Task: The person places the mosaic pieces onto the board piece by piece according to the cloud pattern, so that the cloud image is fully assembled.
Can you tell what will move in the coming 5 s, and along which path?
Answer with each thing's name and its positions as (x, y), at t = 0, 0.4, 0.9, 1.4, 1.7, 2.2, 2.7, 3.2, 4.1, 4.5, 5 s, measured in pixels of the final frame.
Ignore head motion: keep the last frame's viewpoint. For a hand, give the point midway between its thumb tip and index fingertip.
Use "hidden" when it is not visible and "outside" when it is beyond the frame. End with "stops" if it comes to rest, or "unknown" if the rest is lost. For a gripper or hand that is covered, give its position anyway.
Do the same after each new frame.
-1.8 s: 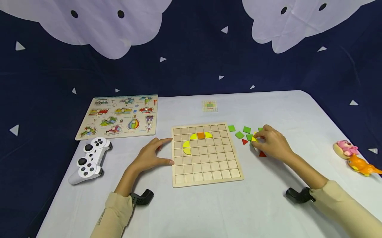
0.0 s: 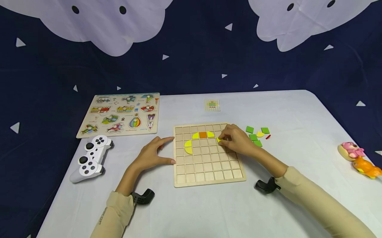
yellow quarter-circle tile: (260, 134) (260, 134) (260, 134) (260, 134) (260, 133) (260, 134) (257, 133) (257, 133) (251, 138) (242, 143) (231, 146)
right hand: (220, 142) (219, 142) (219, 141) (246, 133) (261, 135) (261, 135) (259, 135) (259, 135) (251, 141) (241, 146) (231, 149)

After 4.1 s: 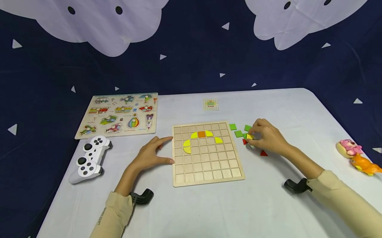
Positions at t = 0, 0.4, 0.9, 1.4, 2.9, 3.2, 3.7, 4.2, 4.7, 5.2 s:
yellow quarter-circle tile: (249, 137) (240, 142) (229, 145) (221, 147) stops
green square tile: (247, 128) (247, 128) (247, 128) (247, 128) (247, 128) (247, 128) (247, 128) (247, 129) (246, 128) (236, 131)
right hand: (250, 140) (239, 145) (229, 148) (220, 149) (224, 144) (238, 136) (249, 129) (251, 130) (249, 131) (239, 133)

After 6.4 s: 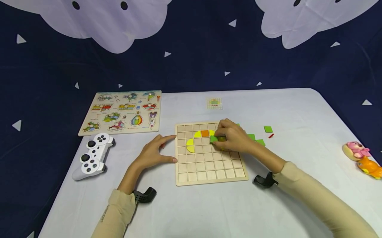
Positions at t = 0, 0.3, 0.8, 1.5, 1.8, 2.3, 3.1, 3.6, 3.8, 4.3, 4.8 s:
green square tile: (213, 139) (204, 140) (202, 140) (197, 141) stops
green square tile: (237, 126) (237, 126) (237, 126) (237, 126) (237, 126) (237, 126) (237, 126) (238, 127) (239, 127) (239, 129) (226, 133)
right hand: (215, 141) (206, 142) (203, 141) (199, 143) (199, 143) (213, 129) (239, 128) (242, 129) (243, 128) (242, 130) (228, 135)

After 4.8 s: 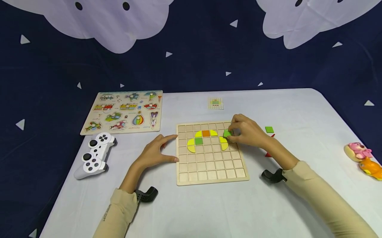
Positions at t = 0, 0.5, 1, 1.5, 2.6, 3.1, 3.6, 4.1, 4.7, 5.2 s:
green square tile: (227, 134) (216, 139) (208, 141) stops
green square tile: (244, 134) (244, 134) (244, 134) (244, 134) (244, 134) (244, 135) (243, 135) (241, 135) (233, 136) (225, 138)
right hand: (229, 136) (218, 141) (210, 143) (209, 142) (238, 134) (245, 137) (245, 137) (243, 137) (235, 138) (226, 139)

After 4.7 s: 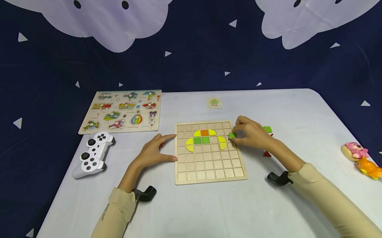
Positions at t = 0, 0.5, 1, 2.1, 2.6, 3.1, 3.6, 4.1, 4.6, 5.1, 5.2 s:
green square tile: (232, 136) (224, 138) (217, 139) (213, 139) stops
green square tile: hidden hidden hidden hidden hidden (250, 137) (250, 137) (249, 136) (240, 136) (227, 136) (225, 136)
right hand: (233, 138) (225, 138) (218, 140) (217, 138) (240, 134) (252, 138) (254, 139) (253, 138) (243, 138) (230, 138) (228, 138)

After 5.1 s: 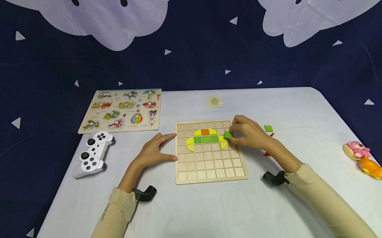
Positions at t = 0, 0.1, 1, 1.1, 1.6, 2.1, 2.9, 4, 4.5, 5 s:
green square tile: (228, 135) (225, 135) (210, 142) (208, 143) (201, 147) stops
right hand: (230, 137) (229, 137) (213, 144) (211, 145) (203, 149) (201, 149) (216, 145) (256, 143) (263, 145) (263, 146)

